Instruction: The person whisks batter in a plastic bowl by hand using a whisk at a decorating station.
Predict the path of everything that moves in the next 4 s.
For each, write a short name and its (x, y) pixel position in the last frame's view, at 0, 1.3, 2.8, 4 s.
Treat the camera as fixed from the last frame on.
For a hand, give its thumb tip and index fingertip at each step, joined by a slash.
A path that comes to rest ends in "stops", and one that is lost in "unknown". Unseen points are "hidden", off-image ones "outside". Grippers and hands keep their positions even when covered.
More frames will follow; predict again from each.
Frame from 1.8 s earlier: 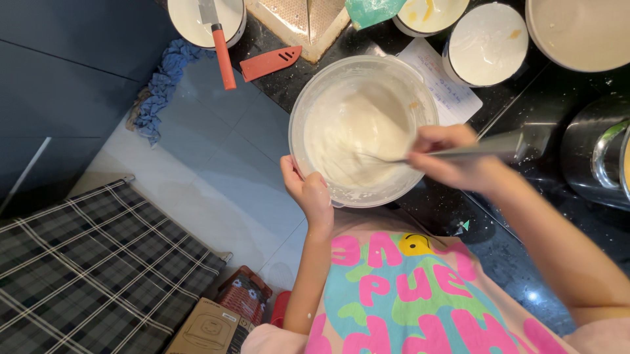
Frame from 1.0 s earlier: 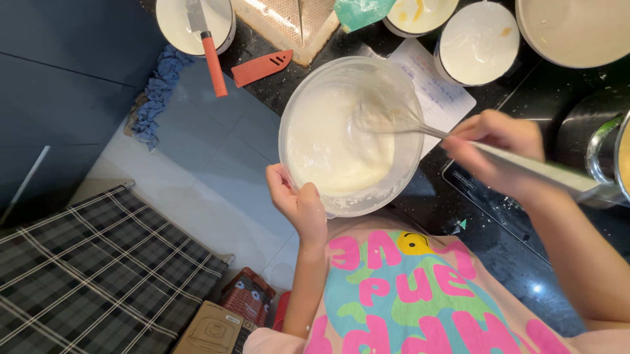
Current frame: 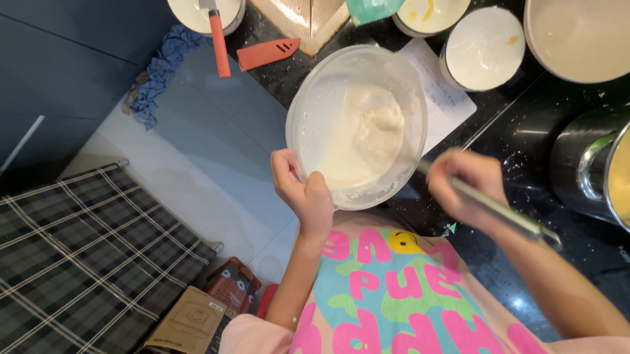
metal wire whisk: (445, 180) (447, 167) (460, 186) (451, 191)

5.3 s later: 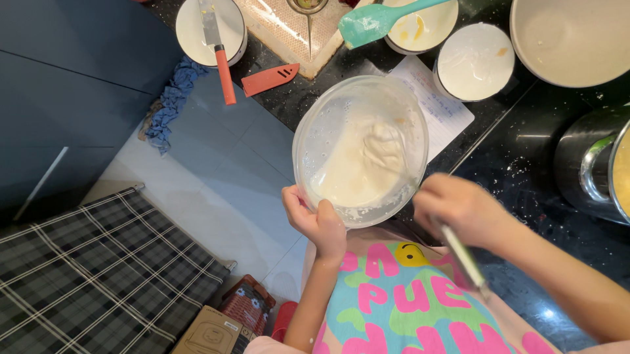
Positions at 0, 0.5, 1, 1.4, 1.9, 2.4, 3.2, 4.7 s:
metal wire whisk: (425, 202) (443, 190) (452, 207) (453, 183) (441, 184) (445, 198) (463, 187) (429, 169)
right hand: (422, 216)/(433, 217) (436, 195)/(442, 195) (444, 195)/(449, 197) (444, 182)/(453, 189) (437, 183)/(442, 185) (441, 190)/(445, 192) (445, 188)/(445, 188) (419, 184)/(420, 162)

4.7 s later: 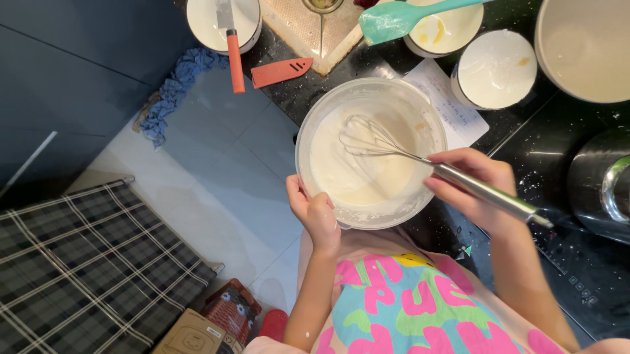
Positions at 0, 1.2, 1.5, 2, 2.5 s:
metal wire whisk: (441, 169) (439, 179) (480, 176) stops
right hand: (430, 184)/(432, 162) (445, 176)/(449, 172) (485, 163)/(490, 175) (479, 167)/(485, 178) (479, 165)/(484, 176)

